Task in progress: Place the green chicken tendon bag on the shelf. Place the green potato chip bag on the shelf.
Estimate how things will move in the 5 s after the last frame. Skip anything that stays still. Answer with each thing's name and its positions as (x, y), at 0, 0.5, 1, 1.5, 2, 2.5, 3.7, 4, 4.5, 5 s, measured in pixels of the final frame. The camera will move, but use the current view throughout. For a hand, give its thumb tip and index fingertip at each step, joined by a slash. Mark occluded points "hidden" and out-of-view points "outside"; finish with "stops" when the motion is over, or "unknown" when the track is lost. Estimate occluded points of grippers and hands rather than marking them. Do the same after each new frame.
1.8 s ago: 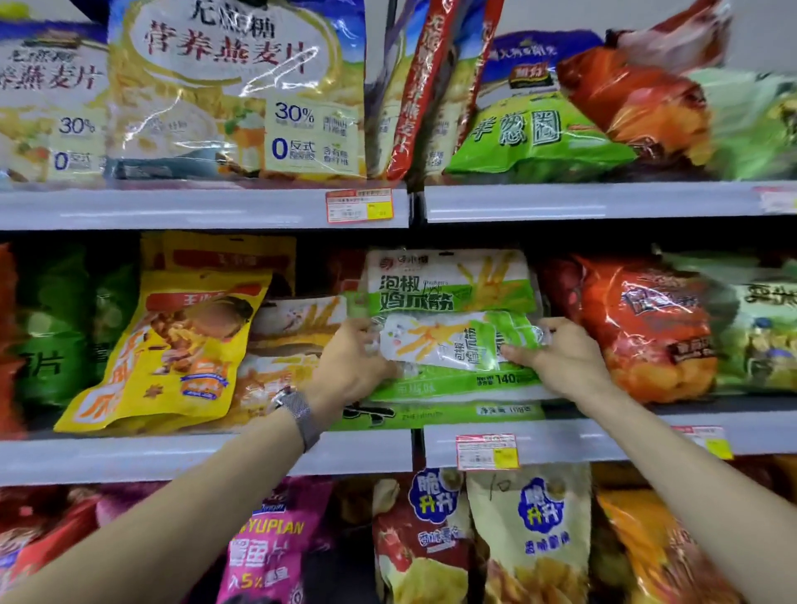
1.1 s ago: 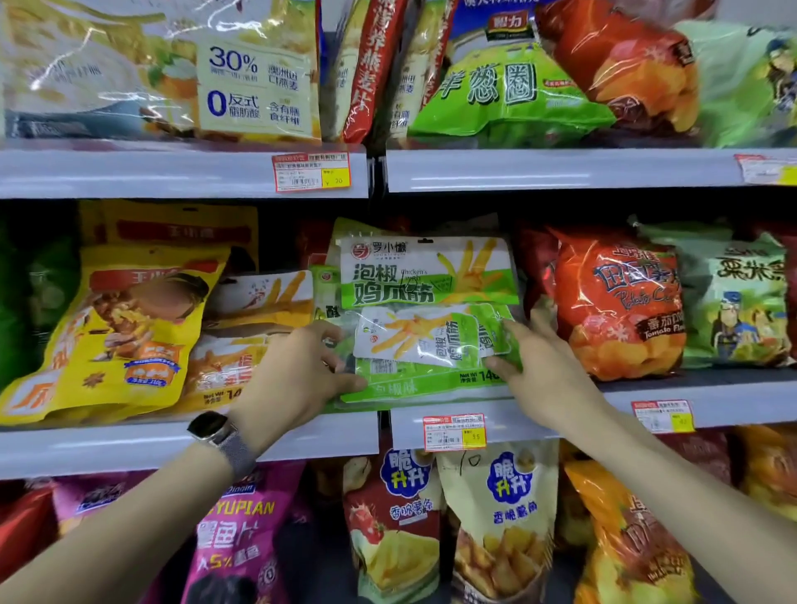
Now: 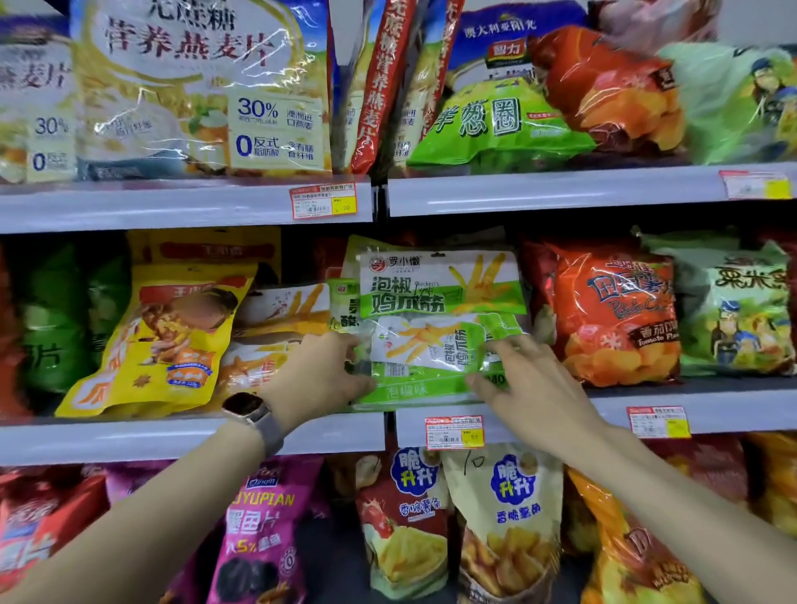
green Qinqin potato chip bag: hidden outside outside outside outside outside outside outside outside (7, 327)
orange Qinqin potato chip bag: (9, 342) (9, 342) (9, 342) outside outside outside outside outside stops
left hand: (376, 379)/(365, 356) (344, 416)/(338, 367) (13, 469)/(10, 434) outside outside outside outside outside outside outside
right hand: (470, 374)/(486, 342) (360, 404)/(364, 360) (96, 429)/(130, 395) outside outside outside outside outside outside outside/(17, 302)

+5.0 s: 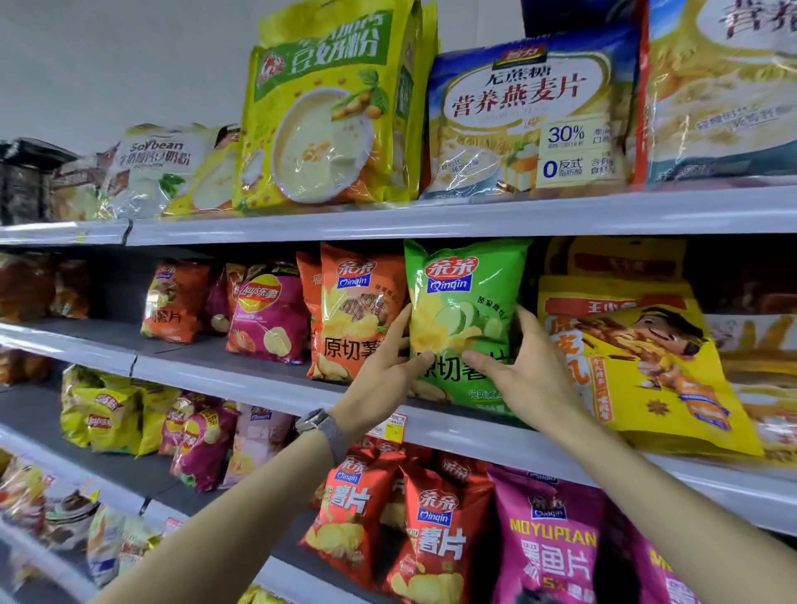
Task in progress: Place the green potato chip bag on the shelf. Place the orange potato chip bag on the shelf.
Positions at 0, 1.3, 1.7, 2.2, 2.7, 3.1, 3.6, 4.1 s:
orange Qinqin potato chip bag: (176, 300) (176, 300) (176, 300) (176, 300) (178, 299) (187, 300) (187, 295) (138, 299)
large pink Lay's chip bag: (267, 313) (267, 313) (267, 313) (267, 313) (249, 314) (246, 313) (243, 312) (210, 298)
left hand: (430, 356)/(418, 305) (321, 449)/(312, 449) (174, 402)/(180, 401) (143, 336)/(146, 329) (171, 313)/(136, 289) (185, 311)/(142, 287) (180, 305)/(154, 299) (122, 301)/(106, 298)
right hand: (461, 353)/(503, 303) (370, 433)/(388, 434) (240, 381)/(260, 368) (224, 337)/(258, 335) (226, 318)/(264, 324) (235, 323)/(247, 338) (219, 321)/(256, 316) (190, 302)/(214, 311)

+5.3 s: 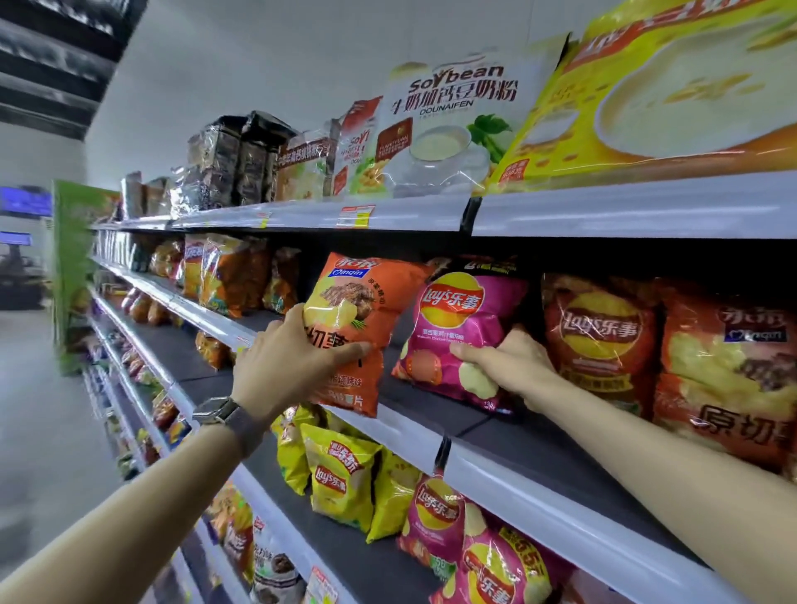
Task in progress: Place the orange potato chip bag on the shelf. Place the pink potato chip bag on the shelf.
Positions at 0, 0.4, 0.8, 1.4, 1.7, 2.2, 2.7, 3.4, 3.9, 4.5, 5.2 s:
orange Qinqin potato chip bag: (355, 326) (371, 338) (435, 336) (714, 386) (769, 401) outside outside outside stops
small pink Lay's chip bag: (498, 567) (498, 567) (498, 567) (498, 567) (498, 567) (498, 567) (498, 567) (498, 567) (498, 567) (498, 576) (508, 581)
left hand: (375, 339)/(324, 319) (383, 353)/(339, 324) (433, 342)/(399, 312) (661, 435)/(665, 381) (693, 496)/(679, 395) (707, 512)/(721, 451) (691, 485)/(705, 462) outside/(560, 578) outside/(462, 564) outside/(458, 535) outside/(517, 572)
right hand: (446, 341)/(488, 345) (439, 338)/(476, 359) (434, 365)/(446, 377) (705, 460)/(758, 432) outside outside outside outside outside outside outside

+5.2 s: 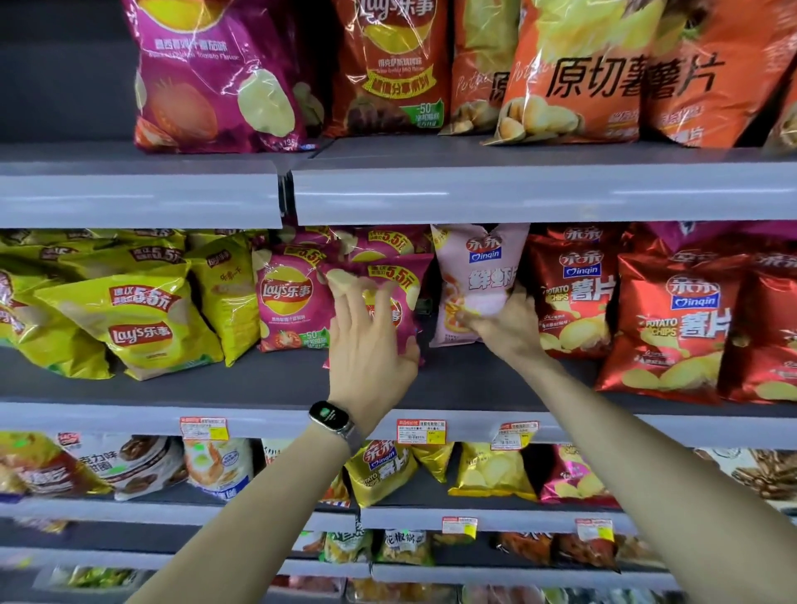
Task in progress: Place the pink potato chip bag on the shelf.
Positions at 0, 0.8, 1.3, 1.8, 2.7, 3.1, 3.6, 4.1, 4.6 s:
left hand: (409, 340)/(389, 289) (497, 331)/(474, 266) (498, 338)/(487, 273) (511, 355)/(509, 333) outside outside outside outside outside
right hand: (455, 316)/(509, 291) (559, 347)/(581, 309) (538, 360)/(549, 331) (553, 359)/(558, 352) outside outside outside outside outside

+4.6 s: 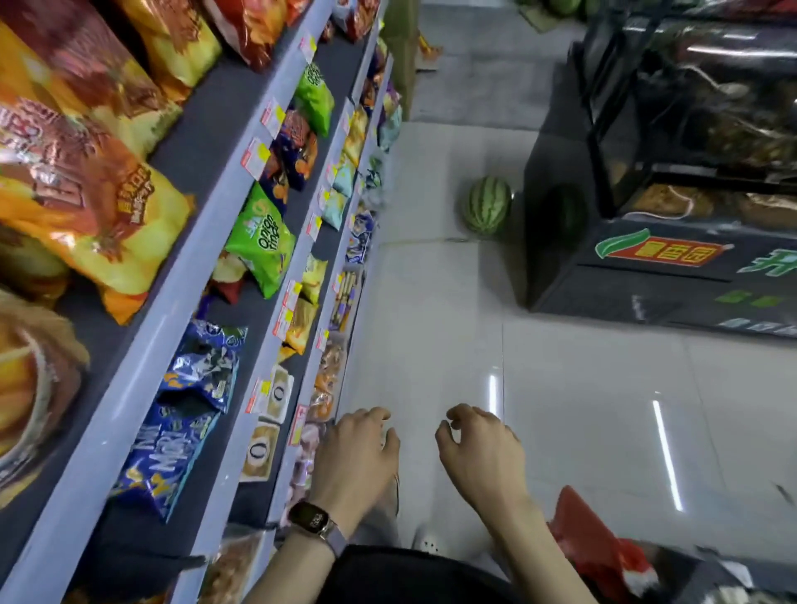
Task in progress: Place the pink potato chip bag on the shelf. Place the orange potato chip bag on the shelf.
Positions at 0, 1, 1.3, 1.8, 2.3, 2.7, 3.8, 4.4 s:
left hand: (392, 424)/(390, 407) (422, 184)/(417, 185) (441, 146)/(436, 149) (428, 100)/(425, 103) (409, 66)/(402, 75) (395, 6)/(380, 14) unknown
right hand: (447, 420)/(448, 416) (451, 180)/(451, 187) (466, 151)/(467, 158) (450, 95)/(453, 103) (425, 56)/(426, 63) outside unknown

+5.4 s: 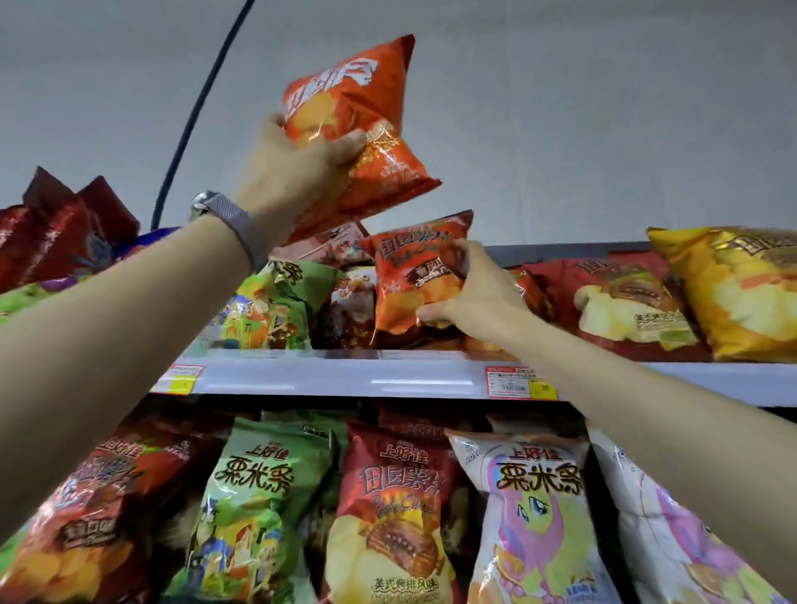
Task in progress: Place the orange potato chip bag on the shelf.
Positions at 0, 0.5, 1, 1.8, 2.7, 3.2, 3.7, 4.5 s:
orange chip bag with white lettering: (351, 137) (477, 196) (521, 248) (500, 299) (510, 304) stops
red-orange tomato chip bag: (417, 276) (387, 311) (384, 298) stops
red-orange tomato chip bag: (149, 295) (149, 295) (149, 295) (149, 295) (149, 295) (149, 296) (68, 173) (175, 214)
green corn stick bag: (271, 305) (271, 305) (271, 305) (271, 305) (271, 305) (248, 298) (246, 240) (142, 321)
left hand: (363, 134)/(297, 121) (485, 190)/(414, 155) (546, 233)/(471, 212) (543, 295)/(476, 285) (171, 279)/(141, 293) (170, 293)/(143, 290) (64, 176)/(20, 166) (163, 215)/(116, 180)
right hand: (410, 313)/(455, 243) (416, 334)/(444, 291) (583, 333)/(589, 341) (570, 327)/(557, 319) (257, 294)/(291, 283) (221, 316)/(283, 270) (217, 267)/(288, 211) (129, 334)/(206, 329)

